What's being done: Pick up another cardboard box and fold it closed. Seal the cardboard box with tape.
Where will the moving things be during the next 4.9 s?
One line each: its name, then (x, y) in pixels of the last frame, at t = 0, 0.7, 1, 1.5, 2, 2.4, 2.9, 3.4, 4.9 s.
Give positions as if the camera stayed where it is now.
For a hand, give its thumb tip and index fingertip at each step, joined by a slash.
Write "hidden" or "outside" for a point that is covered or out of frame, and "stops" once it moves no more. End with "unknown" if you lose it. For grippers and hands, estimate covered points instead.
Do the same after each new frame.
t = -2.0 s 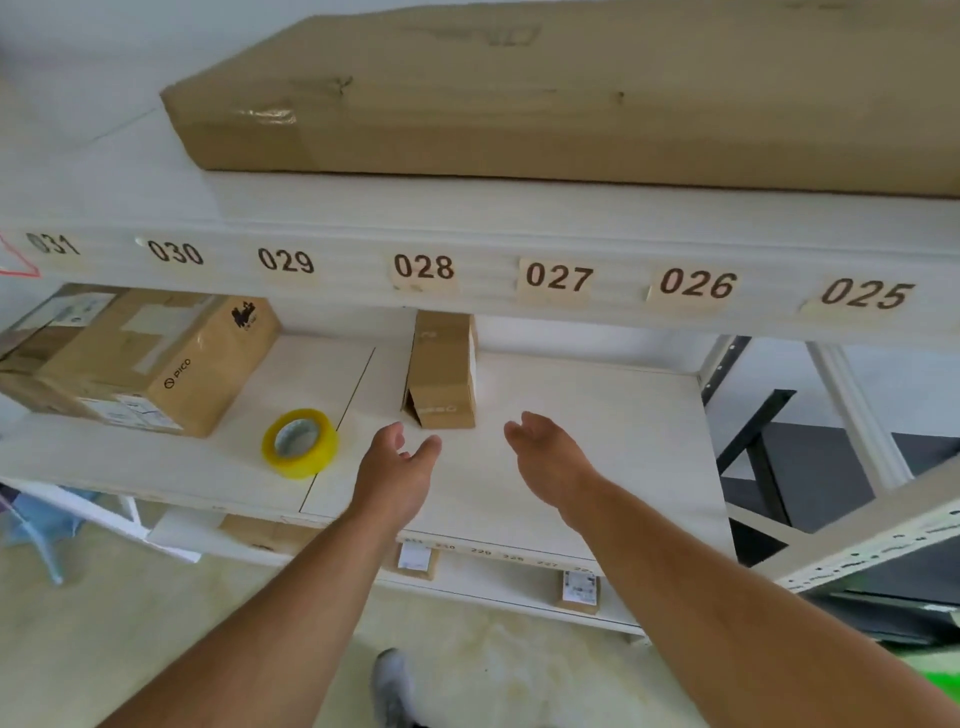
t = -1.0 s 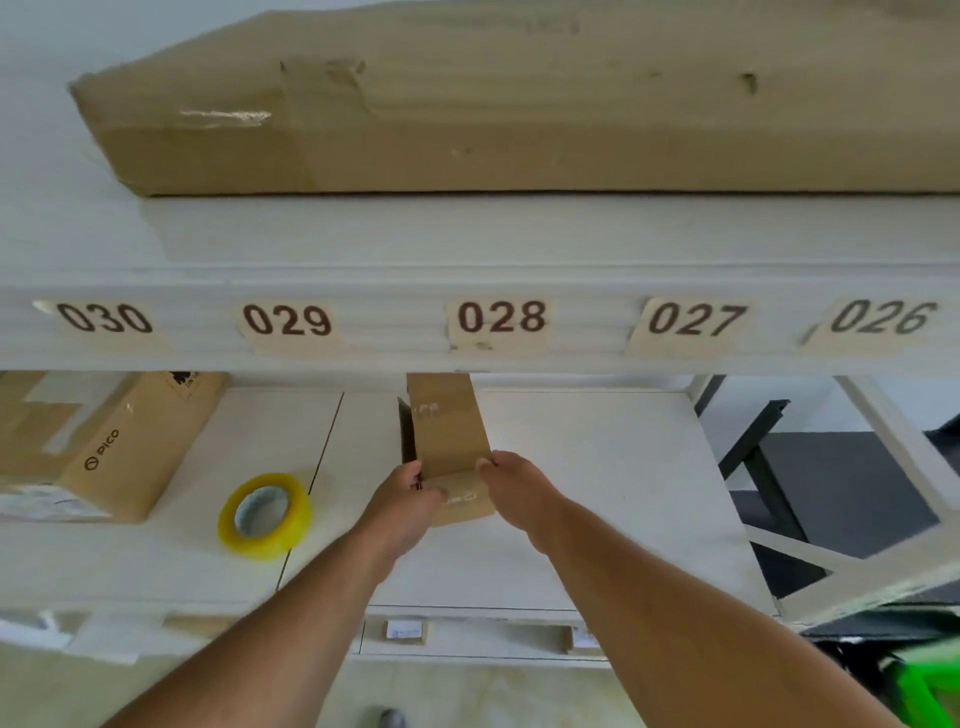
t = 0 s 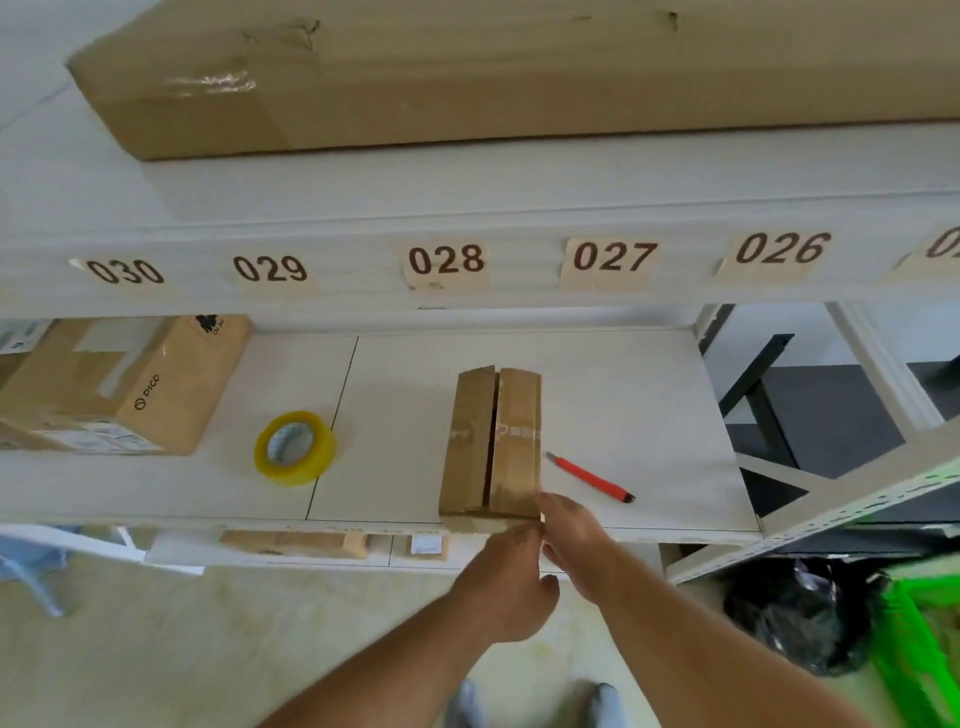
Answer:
small brown cardboard box: (494, 447) (477, 447) (481, 450) (482, 451) (480, 450) (483, 452) (484, 451) (485, 451) (474, 453)
left hand: (553, 567)/(550, 529) (465, 488)/(458, 465) (466, 462)/(454, 437) (466, 465)/(444, 431) (462, 468)/(463, 434) (469, 457)/(442, 419) (478, 463)/(449, 404) (477, 458)/(455, 414) (300, 470)/(303, 452)
right hand: (533, 496)/(515, 511) (513, 489)/(520, 479) (509, 464)/(523, 431) (506, 467)/(535, 430) (511, 466)/(540, 433) (510, 464)/(534, 426) (503, 455)/(516, 416) (511, 454)/(509, 422) (529, 530)/(545, 490)

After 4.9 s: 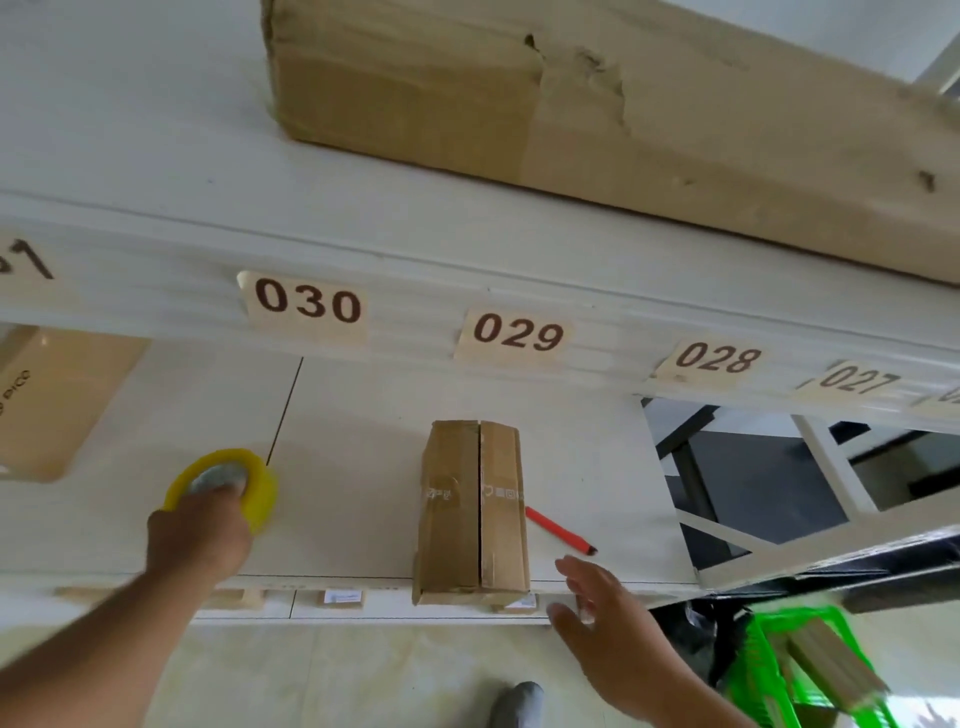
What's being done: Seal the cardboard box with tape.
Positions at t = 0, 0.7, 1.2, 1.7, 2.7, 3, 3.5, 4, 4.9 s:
yellow tape roll: (221, 492) (448, 565) (492, 611) (480, 686) (531, 723) outside outside outside (488, 647)
left hand: (237, 515)/(239, 490) (436, 559)/(407, 488) (450, 606)/(462, 561) (444, 618)/(434, 642) (487, 632)/(475, 646) (501, 653)/(493, 668) (479, 626)/(491, 604) (505, 543)/(508, 565) (482, 398)/(489, 408)
right hand: (547, 600)/(552, 552) (438, 616)/(445, 570) (461, 656)/(493, 648) (454, 648)/(483, 658) (530, 705)/(536, 692) outside (556, 718)/(568, 712) (538, 702)/(541, 660) (496, 598)/(483, 607)

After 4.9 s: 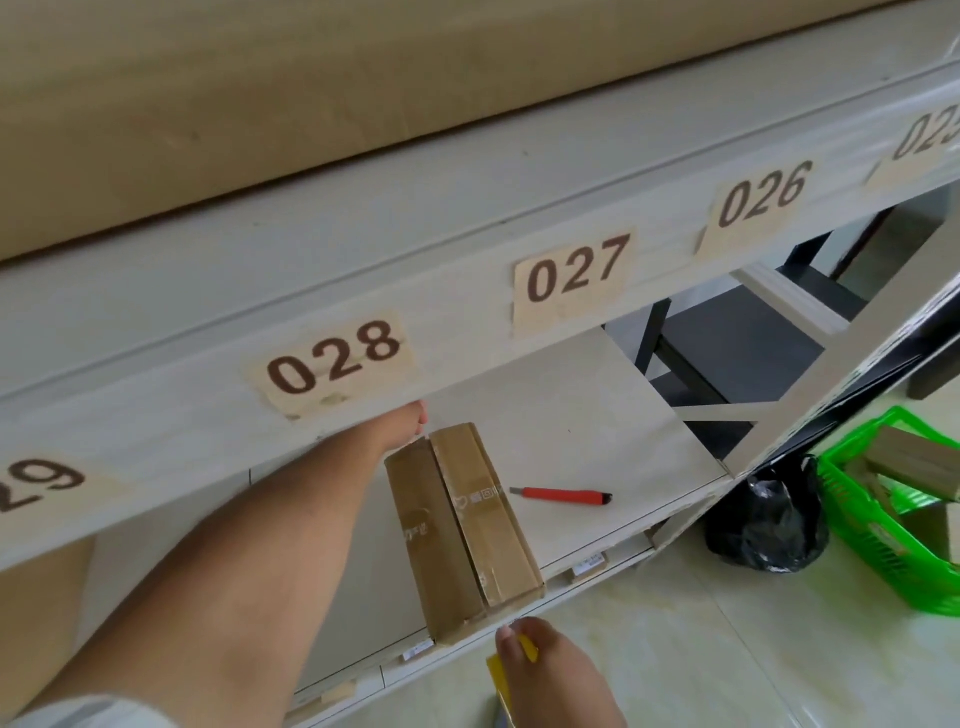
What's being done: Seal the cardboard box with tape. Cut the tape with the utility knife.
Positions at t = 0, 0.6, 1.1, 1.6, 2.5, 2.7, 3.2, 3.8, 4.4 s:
yellow tape roll: (510, 675) (509, 675) (508, 661) (529, 708) (541, 670) (543, 672) (532, 660) stops
red utility knife: (562, 495) (562, 495) (562, 495) (562, 495) (562, 495) (562, 495) (562, 495) (593, 499) (532, 595)
left hand: (413, 415)/(422, 423) (414, 426)/(425, 439) (421, 433)/(421, 438) (442, 436)/(436, 439) (495, 586)/(479, 511) (482, 604)/(456, 570) (518, 611)/(509, 597) (530, 607)/(517, 600) (519, 608)/(497, 609)
right hand: (504, 615)/(501, 628) (506, 614)/(505, 632) (505, 607)/(504, 617) (503, 610)/(507, 621) (512, 610)/(536, 649) (514, 612)/(537, 653) (572, 543)/(570, 550) (619, 516)/(624, 521) (607, 618)/(590, 605)

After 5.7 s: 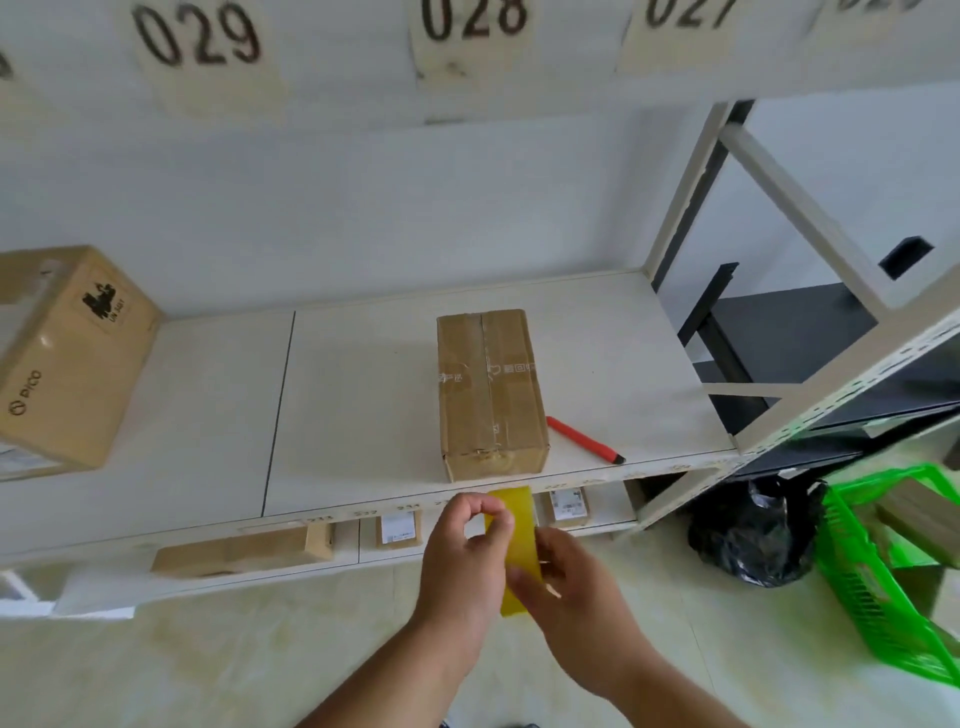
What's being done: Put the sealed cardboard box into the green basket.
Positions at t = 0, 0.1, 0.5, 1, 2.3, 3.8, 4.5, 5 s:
yellow tape roll: (514, 548) (512, 565) (493, 622) (407, 662) (337, 581) (314, 574) (233, 598) (262, 553)
left hand: (507, 507)/(508, 506) (506, 514)/(503, 522) (476, 491)/(475, 507) (370, 449)/(370, 456) (352, 472)/(351, 457) (325, 494)/(324, 514) (199, 440)/(220, 470) (280, 487)/(312, 535)
right hand: (508, 563)/(509, 559) (504, 580)/(508, 570) (483, 565)/(478, 472) (403, 550)/(376, 514) (369, 518)/(312, 499) (340, 525)/(356, 453) (284, 588)/(301, 481) (314, 471)/(299, 542)

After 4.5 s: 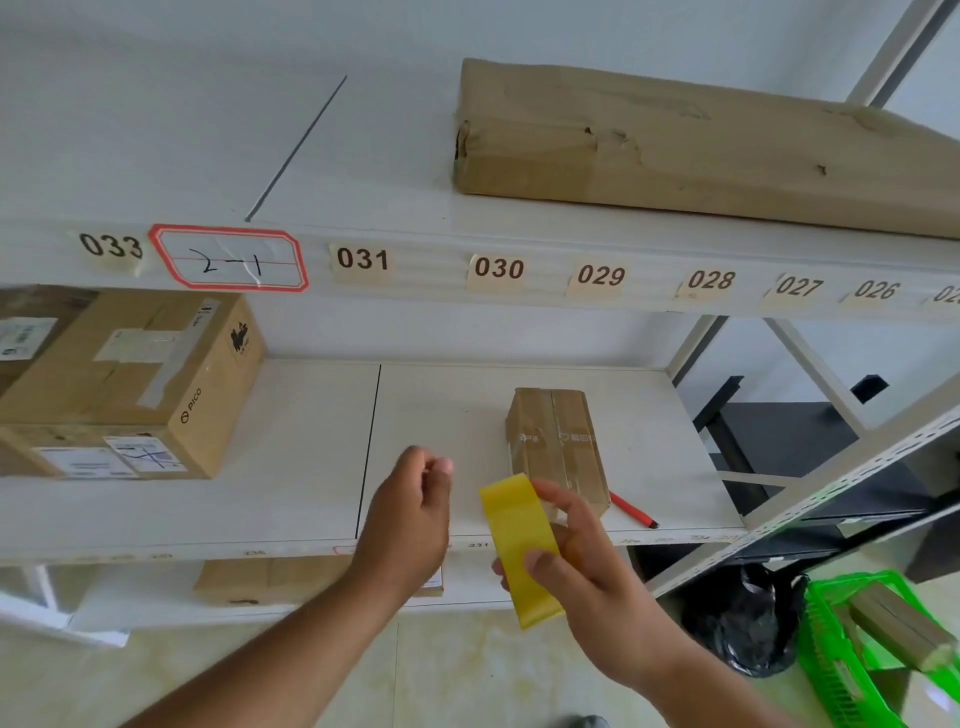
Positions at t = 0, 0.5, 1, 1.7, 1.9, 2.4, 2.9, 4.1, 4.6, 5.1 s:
small brown cardboard box: (557, 450) (557, 450) (557, 450) (558, 442) (556, 446) (556, 446) (556, 447) (520, 463) (523, 466) (530, 464)
yellow tape roll: (522, 549) (484, 537) (330, 476) (354, 472) stops
left hand: (455, 457)/(455, 479) (483, 497)/(490, 536) (353, 503)/(345, 504) (536, 491)/(537, 452) (534, 491)/(536, 454) (536, 491)/(539, 454) (541, 493)/(532, 456) (499, 457)/(475, 468) (493, 457)/(482, 475) (491, 455)/(478, 469)
right hand: (532, 553)/(528, 490) (510, 488)/(485, 539) (607, 530)/(602, 570) (566, 500)/(586, 465) (567, 513)/(588, 473) (555, 532)/(585, 475) (561, 535)/(579, 495) (519, 418)/(551, 403) (537, 401)/(541, 421) (536, 442)/(540, 414)

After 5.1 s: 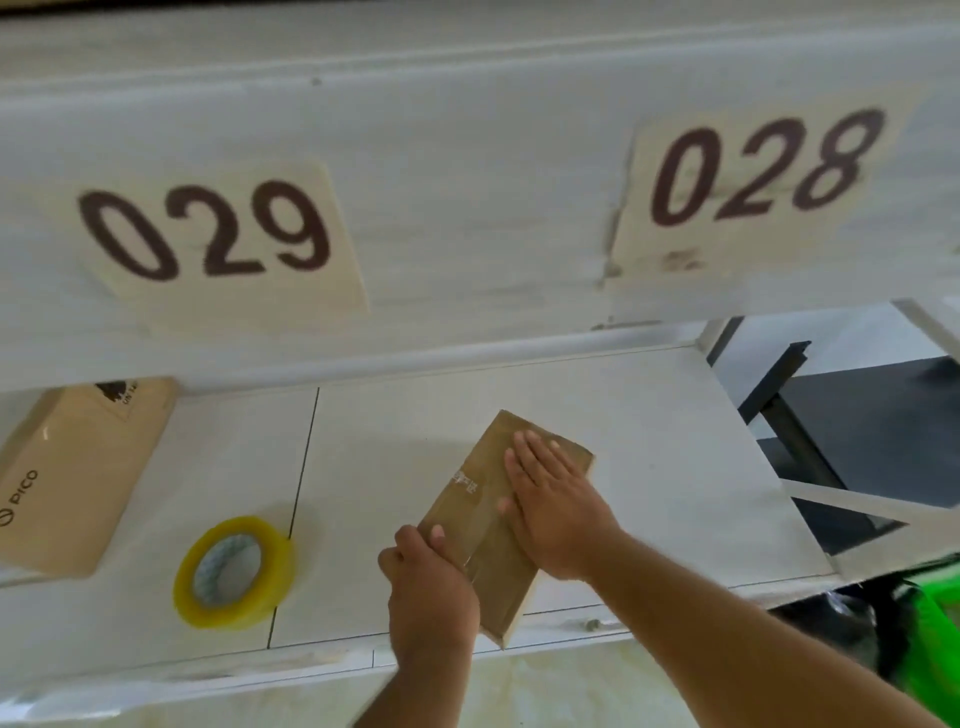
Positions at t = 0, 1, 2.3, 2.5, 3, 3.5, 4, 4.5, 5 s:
small brown cardboard box: (498, 522) (491, 524) (507, 543) (523, 556) (766, 666) outside hidden hidden hidden
left hand: (431, 524)/(422, 541) (436, 525)/(423, 535) (450, 554)/(434, 584) (463, 583)/(456, 590) (695, 707)/(687, 683) outside unknown
right hand: (503, 492)/(511, 444) (481, 464)/(545, 421) (555, 605)/(539, 580) (588, 620)/(561, 589) outside unknown

